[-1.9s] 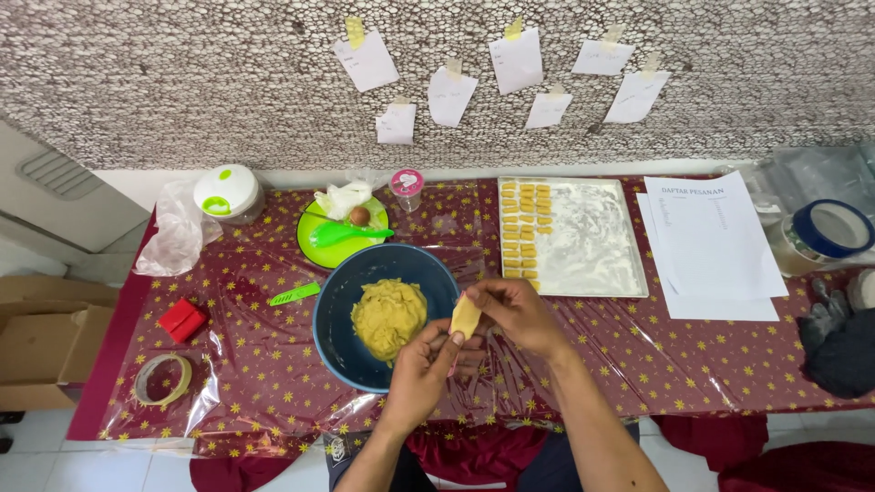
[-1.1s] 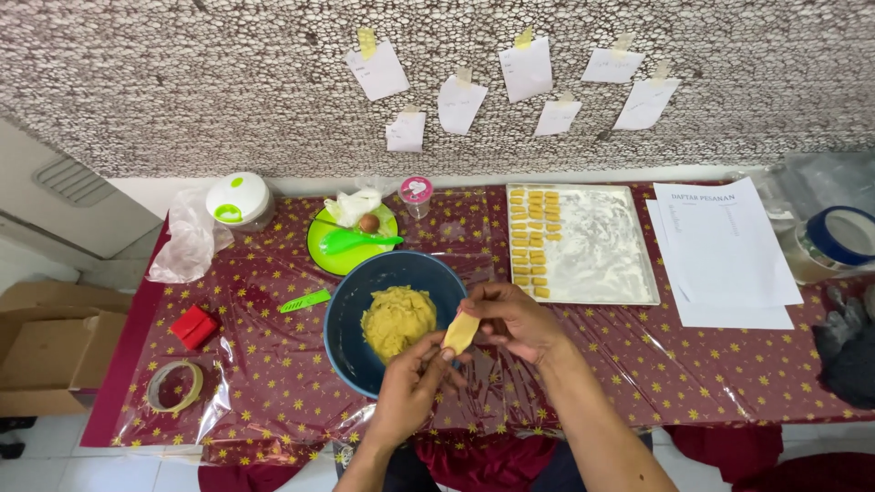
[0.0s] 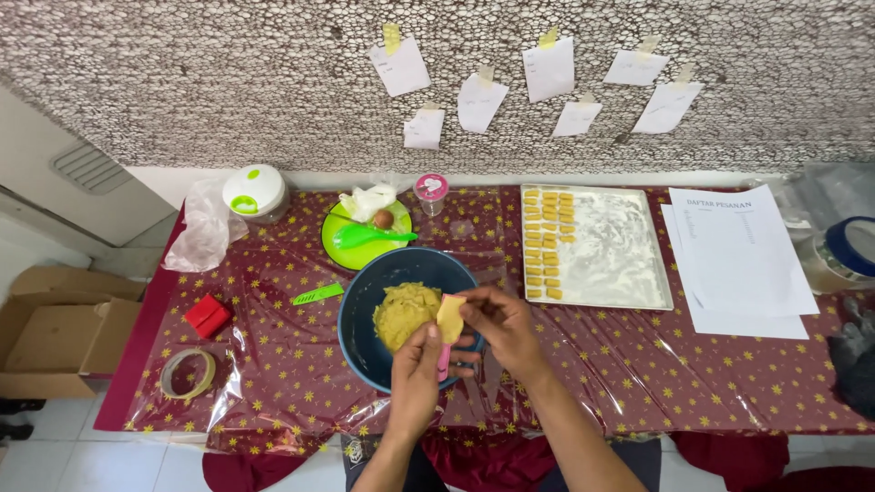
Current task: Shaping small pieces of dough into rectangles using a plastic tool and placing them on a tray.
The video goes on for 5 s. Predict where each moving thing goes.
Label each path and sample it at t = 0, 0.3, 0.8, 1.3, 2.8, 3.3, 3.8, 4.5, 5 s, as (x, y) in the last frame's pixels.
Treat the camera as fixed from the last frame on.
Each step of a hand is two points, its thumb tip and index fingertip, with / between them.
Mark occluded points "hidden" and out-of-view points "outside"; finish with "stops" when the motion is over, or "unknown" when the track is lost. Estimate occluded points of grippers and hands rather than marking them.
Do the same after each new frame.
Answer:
pink ridged plastic paddle: (448, 332) (455, 332) (478, 325) (479, 323) (458, 321) (466, 325) (467, 337) (467, 325) (464, 334)
small piece of yellow dough: (450, 318) (458, 320) (479, 310) (480, 316) (459, 307) (468, 310) (473, 320) (471, 311) (470, 322)
left hand: (435, 326)/(459, 318) (446, 319)/(469, 332) (478, 329)/(495, 326) (481, 344)/(491, 338) (459, 342)/(468, 317) (460, 339)/(477, 319) (464, 348)/(481, 328) (464, 341)/(473, 315) (462, 346)/(475, 325)
right hand: (462, 309)/(455, 299) (468, 313)/(461, 301) (485, 309)/(477, 308) (468, 318)/(472, 312) (453, 334)/(449, 298) (462, 323)/(460, 310) (475, 330)/(456, 313) (459, 313)/(463, 298) (464, 309)/(462, 308)

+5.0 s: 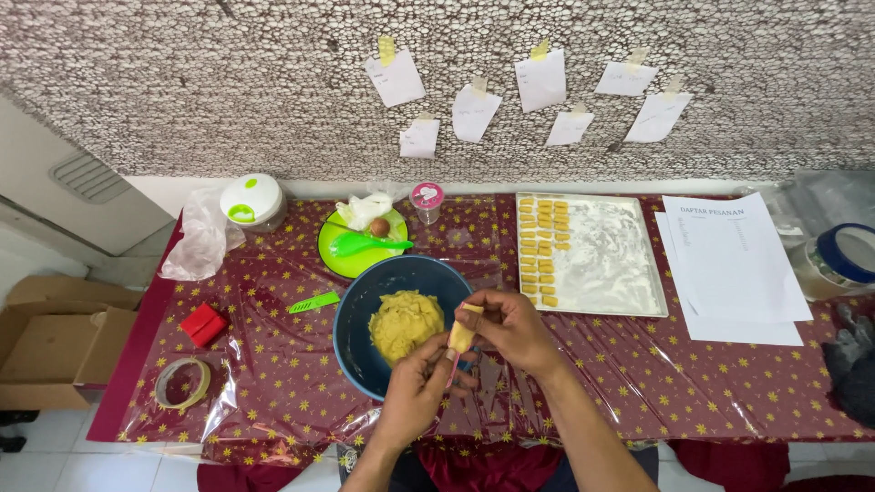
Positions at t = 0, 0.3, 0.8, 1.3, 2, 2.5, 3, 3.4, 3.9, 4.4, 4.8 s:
pink ridged plastic paddle: (458, 342) (456, 341) (455, 329) (455, 325) (457, 337) (459, 343) (463, 321) stops
small piece of yellow dough: (463, 329) (460, 328) (460, 310) (456, 314) (463, 322) (463, 330) (465, 309) stops
left hand: (456, 354)/(469, 333) (453, 351)/(468, 334) (450, 342)/(462, 319) (452, 352)/(456, 316) (455, 359)/(462, 330) (455, 366)/(464, 336) (466, 353)/(460, 315) stops
right hand: (458, 316)/(456, 316) (462, 312)/(453, 312) (446, 331)/(446, 296) (446, 350)/(451, 284) (457, 312)/(451, 313) (467, 306)/(452, 313) (454, 341)/(472, 276) (459, 344)/(468, 274) (460, 343)/(462, 286) (463, 342)/(476, 270) (461, 335)/(465, 319)

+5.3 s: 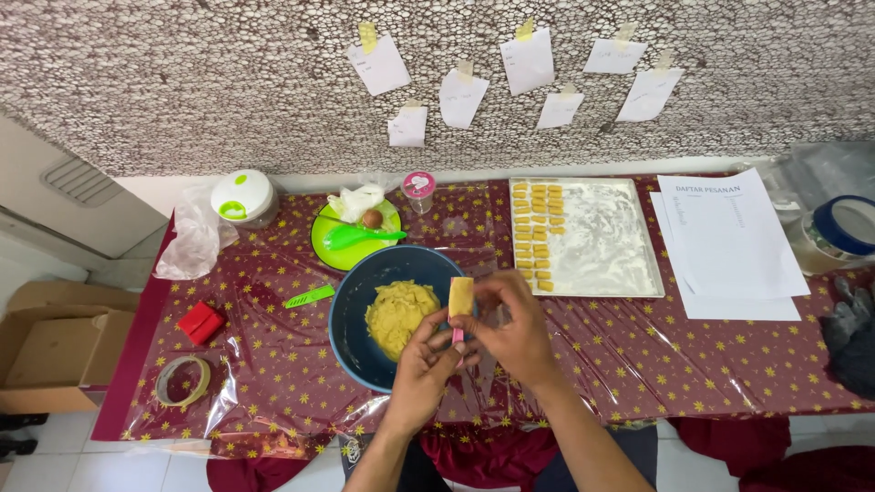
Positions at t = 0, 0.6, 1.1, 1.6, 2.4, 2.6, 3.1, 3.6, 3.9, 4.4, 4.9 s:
right hand: (454, 321)/(471, 293) (463, 320)/(461, 281) (460, 315)/(460, 283) (459, 320)/(459, 283) (463, 307)/(464, 289) (467, 309)/(464, 286) (465, 316)/(462, 287) (468, 307)/(466, 301) (470, 301)/(473, 289) (477, 295)/(480, 295) (465, 317)/(471, 292)

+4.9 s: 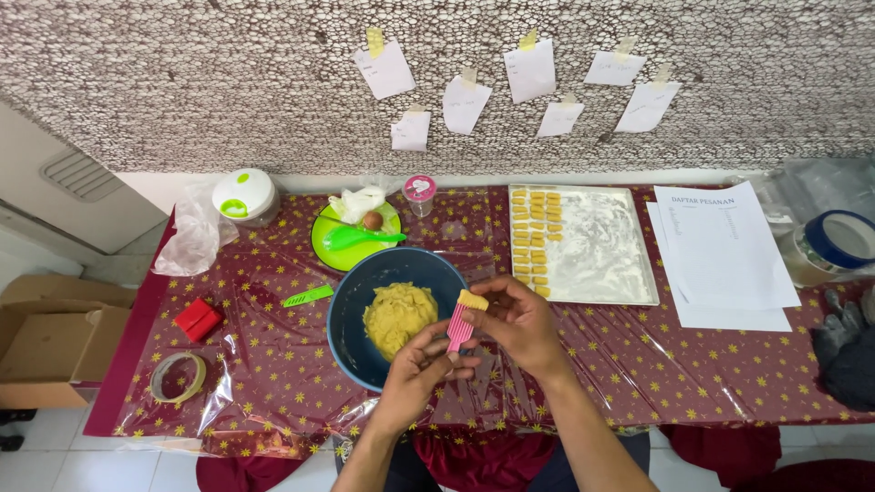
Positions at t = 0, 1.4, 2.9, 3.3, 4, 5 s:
pink ridged plastic paddle: (461, 324) (443, 336) (384, 316) (379, 310) stops
small piece of yellow dough: (473, 301) (559, 253) (559, 242) stops
small piece of yellow dough: hidden hidden hidden hidden (419, 307) (413, 288)
left hand: (455, 356)/(460, 320) (435, 371)/(440, 336) (386, 344)/(384, 321) (385, 337)/(382, 319) stops
right hand: (464, 318)/(471, 294) (557, 258)/(559, 248) (430, 296)/(419, 294) (421, 306)/(420, 309) (417, 318)/(414, 308) (407, 290)/(407, 288)

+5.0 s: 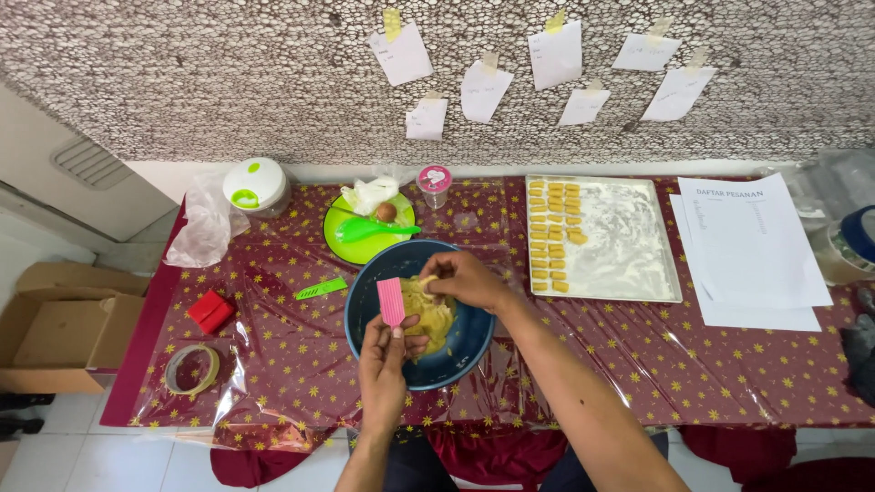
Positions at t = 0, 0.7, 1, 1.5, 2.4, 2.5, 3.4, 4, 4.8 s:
pink ridged plastic paddle: (391, 303) (426, 250) (440, 245) (408, 273) (409, 264) (405, 252) (440, 255) (418, 243) (416, 253)
left hand: (398, 331)/(398, 312) (434, 273)/(440, 274) (387, 372)/(418, 284) (452, 290)/(467, 284) (429, 360)/(450, 258) (438, 321)/(457, 239) (450, 254)/(467, 223) (434, 283)/(475, 231) (447, 259)/(478, 237)
right hand: (422, 286)/(422, 284) (470, 314)/(465, 297) (436, 365)/(446, 279) (463, 374)/(447, 269) (432, 449)/(410, 320) (440, 455)/(425, 315) (435, 435)/(422, 316) (436, 463)/(409, 347) (429, 473)/(402, 362)

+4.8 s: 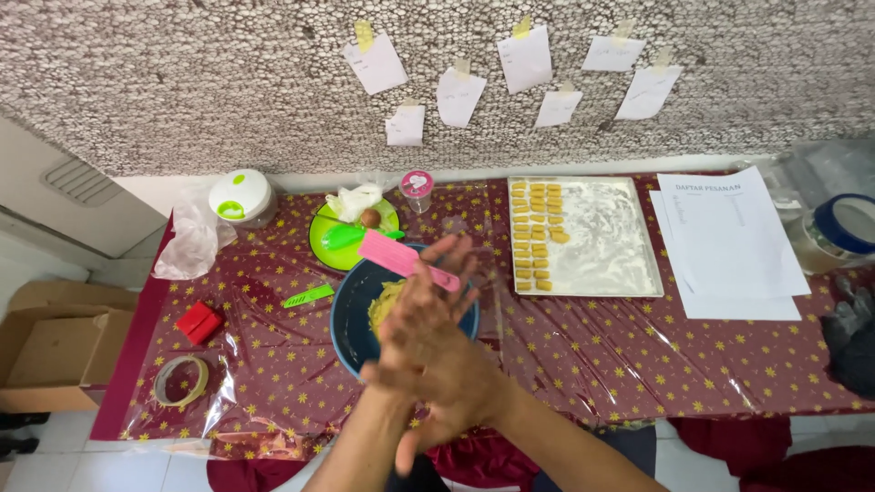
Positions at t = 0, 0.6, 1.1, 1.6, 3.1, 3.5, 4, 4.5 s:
pink ridged plastic paddle: (394, 256) (405, 266) (397, 266) (383, 283) (459, 314) (463, 316) stops
left hand: (423, 260)/(455, 238) (408, 330)/(461, 285) (415, 267)/(447, 243) (401, 281)/(438, 260) (461, 347)/(466, 330) (459, 351)/(467, 333) (455, 347)/(469, 347) (465, 347)/(472, 349)
right hand: (405, 468)/(373, 360) (414, 442)/(383, 332) (411, 456)/(372, 349) (401, 378)/(388, 314) (454, 340)/(451, 322) (452, 338)/(457, 314) (460, 337)/(457, 314) (469, 311)/(464, 310)

